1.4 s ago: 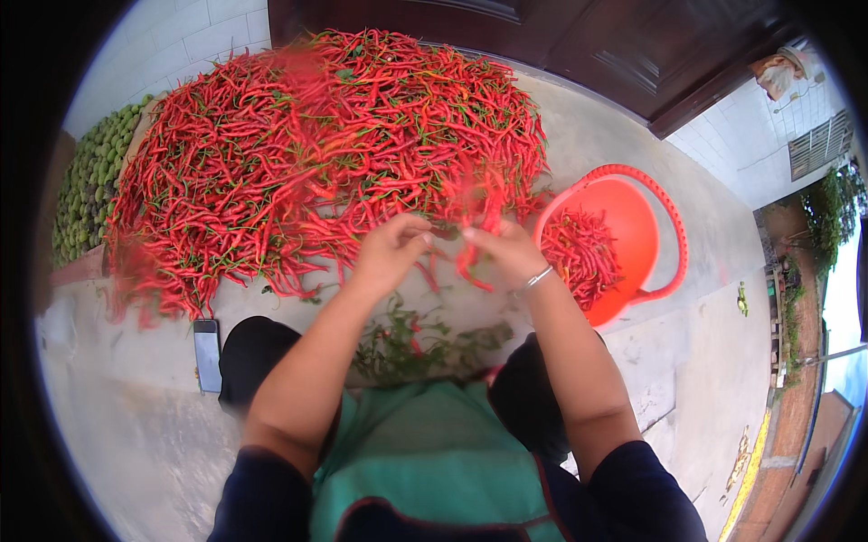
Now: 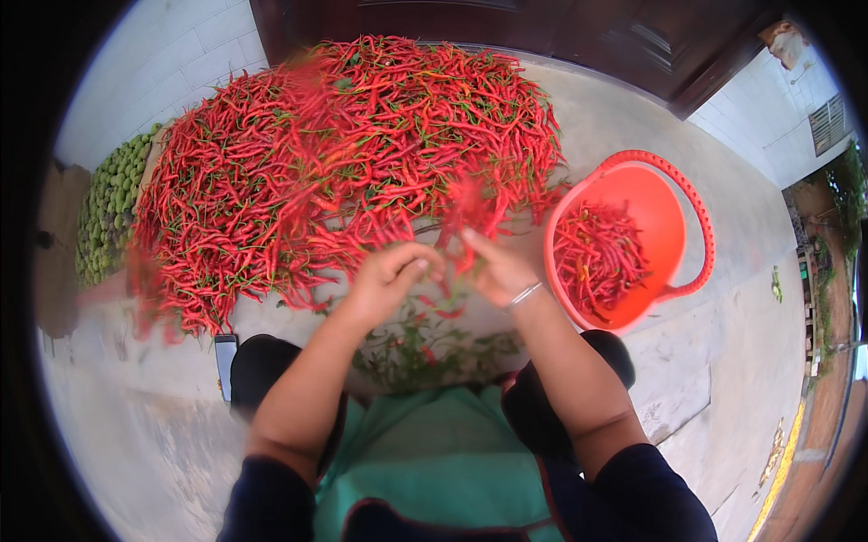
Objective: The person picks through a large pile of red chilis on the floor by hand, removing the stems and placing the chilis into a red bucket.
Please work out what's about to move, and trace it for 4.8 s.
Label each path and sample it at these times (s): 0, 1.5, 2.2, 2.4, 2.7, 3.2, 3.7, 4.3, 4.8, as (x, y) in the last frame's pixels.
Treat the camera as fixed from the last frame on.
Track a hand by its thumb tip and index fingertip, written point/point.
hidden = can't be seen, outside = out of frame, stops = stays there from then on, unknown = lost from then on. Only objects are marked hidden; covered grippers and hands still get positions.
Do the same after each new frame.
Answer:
bunch of red chilis: (464, 228) (464, 236) (463, 242) (566, 215) (587, 254) (502, 253) (525, 261) hidden hidden
left hand: (426, 263)/(438, 264) (448, 281)/(452, 288) (412, 242)/(415, 256) (432, 245)/(434, 259) (470, 256)/(468, 271) (473, 268)/(472, 276) (514, 291)/(516, 281) (475, 309)/(466, 301) (473, 301)/(476, 283)
right hand: (464, 232)/(457, 232) (463, 233)/(458, 235) (443, 254)/(440, 259) (558, 211)/(545, 218) (583, 237)/(562, 236) (493, 246)/(454, 256) (530, 247)/(485, 250) (590, 283)/(588, 280) (508, 305)/(513, 295)

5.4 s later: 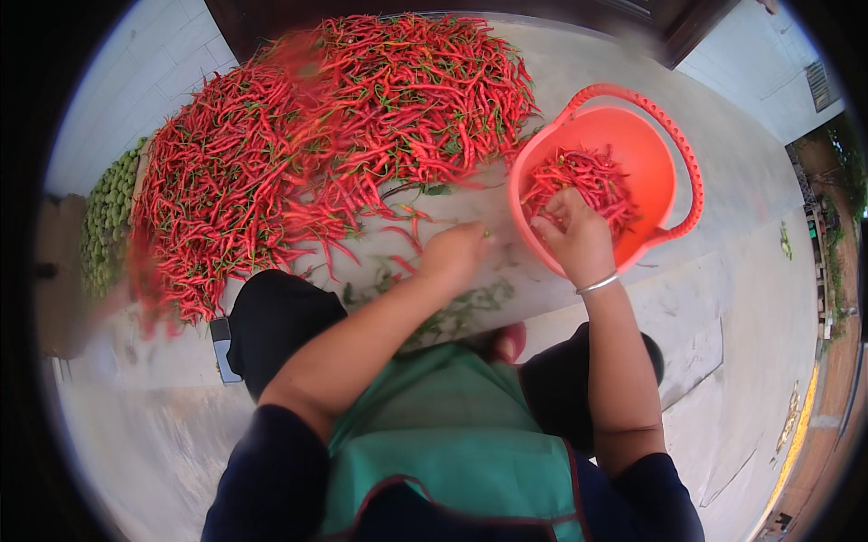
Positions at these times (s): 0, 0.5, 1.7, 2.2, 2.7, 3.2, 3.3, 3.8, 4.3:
curved red chili: (403, 263) (403, 263) (456, 224) hidden hidden hidden hidden hidden hidden
small red chili: hidden hidden hidden (426, 273) (426, 270) (426, 267) (454, 256) hidden hidden
left hand: (484, 247)/(474, 242) (374, 263)/(372, 249) (455, 254)/(458, 262) (412, 285)/(416, 276) (367, 283)/(369, 274) (422, 271)/(419, 273) (436, 267)/(438, 273) (407, 281)/(405, 266) (385, 244)/(384, 235)
right hand: (541, 225)/(556, 212) (433, 240)/(444, 228) (457, 192)/(441, 197) (575, 169)/(590, 148) (413, 259)/(412, 252) (430, 272)/(433, 265) (459, 263)/(458, 262) (425, 209)/(427, 201) (404, 241)/(408, 241)

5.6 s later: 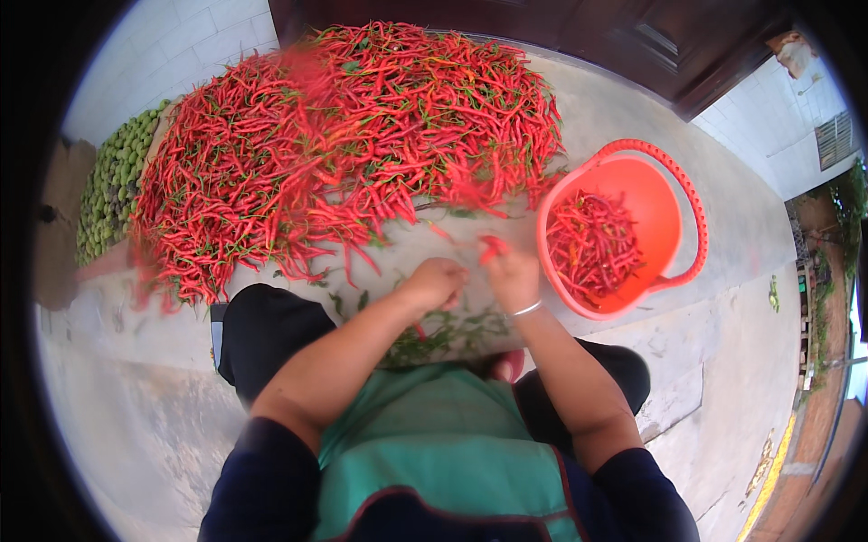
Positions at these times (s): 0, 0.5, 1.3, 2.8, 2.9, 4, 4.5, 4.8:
bunch of red chilis: hidden hidden hidden (403, 271) (389, 263) (391, 278) (421, 290) (415, 276)
left hand: (466, 277)/(466, 283) (345, 249)/(345, 217) (357, 322)/(350, 308) (374, 299)/(368, 294) (368, 305)/(364, 299) (378, 285)/(374, 275) (338, 245)/(343, 234) (335, 235)/(342, 229)
right hand: (493, 247)/(490, 234) (475, 233)/(472, 203) (477, 302)/(476, 284) (398, 280)/(399, 275) (390, 276)/(390, 271) (399, 289)/(397, 276) (401, 265)/(401, 268) (396, 271)/(397, 265)

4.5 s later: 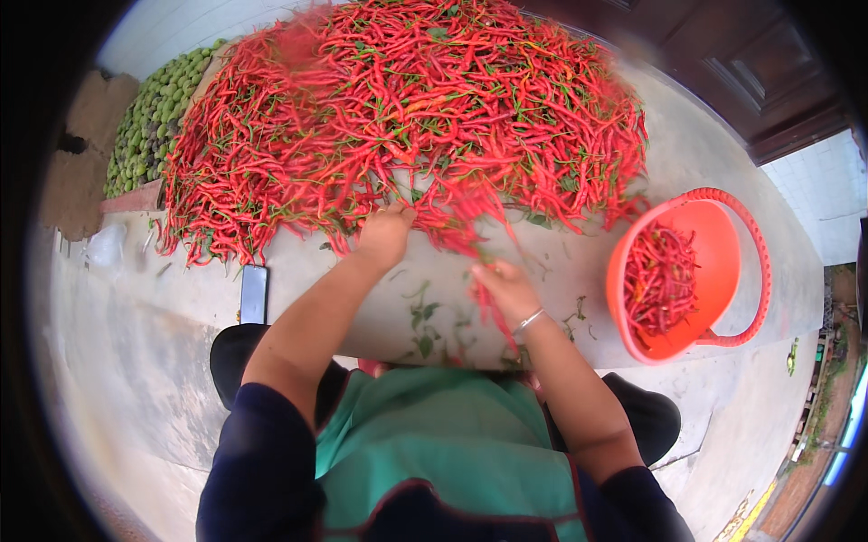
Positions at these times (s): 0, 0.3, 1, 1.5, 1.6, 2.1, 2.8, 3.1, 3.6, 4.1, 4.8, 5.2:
bunch of red chilis: (488, 301) (482, 281) (473, 318) (434, 226) (433, 231) (618, 272) (466, 263) (497, 264) (501, 276) (508, 280) (499, 271) (539, 292)
left hand: (402, 228)/(410, 217) (399, 214)/(407, 208) (441, 317)/(433, 338) (397, 219)/(395, 218) (413, 230)/(412, 227) (484, 311)/(493, 295) (455, 260)/(455, 246) (476, 283)/(482, 292) (470, 294)/(464, 303) (478, 313)/(475, 310) (460, 290)/(460, 282) (516, 304)/(516, 314)
right hand: (474, 270)/(471, 272) (463, 272)/(465, 265) (451, 328)/(453, 330) (433, 233)/(433, 216) (435, 239)/(433, 222) (606, 260)/(615, 251) (469, 273)/(473, 263) (498, 261)/(484, 258) (476, 291)/(478, 284) (495, 278)/(487, 281) (488, 267)/(488, 275) (534, 295)/(536, 292)

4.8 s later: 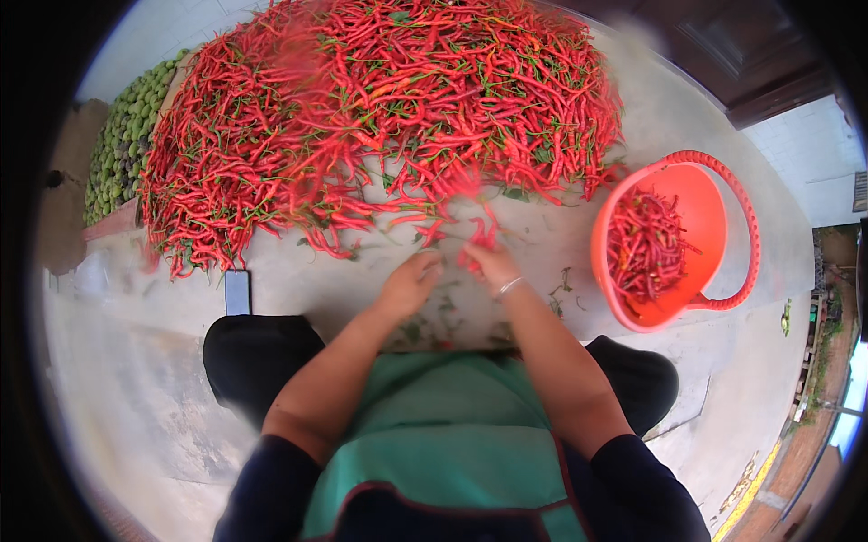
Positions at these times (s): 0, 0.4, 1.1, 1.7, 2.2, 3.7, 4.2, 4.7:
bunch of red chilis: (477, 247) (519, 263) hidden hidden hidden hidden hidden hidden
bunch of red chilis: hidden hidden hidden (480, 234) (484, 265) (461, 288) (552, 247) hidden
left hand: (439, 270)/(438, 262) (497, 279)/(498, 289) (412, 261)/(411, 252) (462, 261)/(464, 255) (462, 287)/(457, 284) (445, 284)/(450, 274) (491, 281)/(481, 273) (448, 289)/(448, 273)
right hand: (466, 244)/(467, 252) (513, 267)/(515, 264) (436, 235)/(424, 213) (476, 232)/(469, 238) (474, 261)/(470, 270) (466, 295)/(472, 294) (554, 260)/(562, 260) (445, 208)/(457, 183)

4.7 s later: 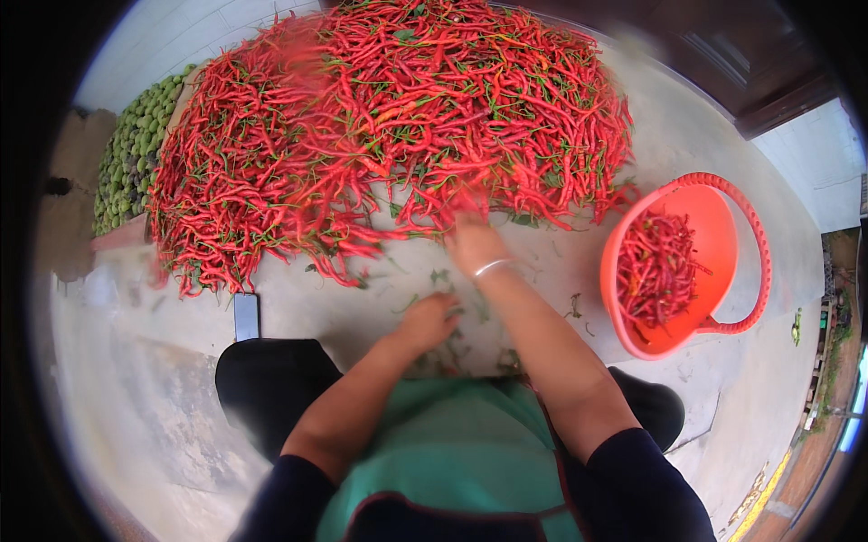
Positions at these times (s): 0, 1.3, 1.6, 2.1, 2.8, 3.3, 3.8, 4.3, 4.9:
bunch of red chilis: (464, 207) (490, 295) (513, 285) (493, 295) (676, 254) hidden hidden hidden hidden
bunch of red chilis: hidden hidden hidden hidden hidden (463, 223) (483, 261) (542, 264) (503, 277)
left hand: (455, 319)/(456, 303) (465, 284)/(461, 285) (462, 301)/(466, 304) (488, 327)/(491, 324) (499, 333)/(498, 321) (449, 313)/(449, 302) (469, 291)/(468, 298) (449, 310)/(447, 314) (484, 312)/(475, 313)
right hand: (451, 239)/(463, 212) (477, 305)/(473, 310) (522, 258)/(503, 258) (501, 269)/(481, 270) (660, 257)/(672, 249) (461, 228)/(480, 222) (481, 274)/(475, 267) (528, 278)/(537, 276) (508, 278)/(502, 285)

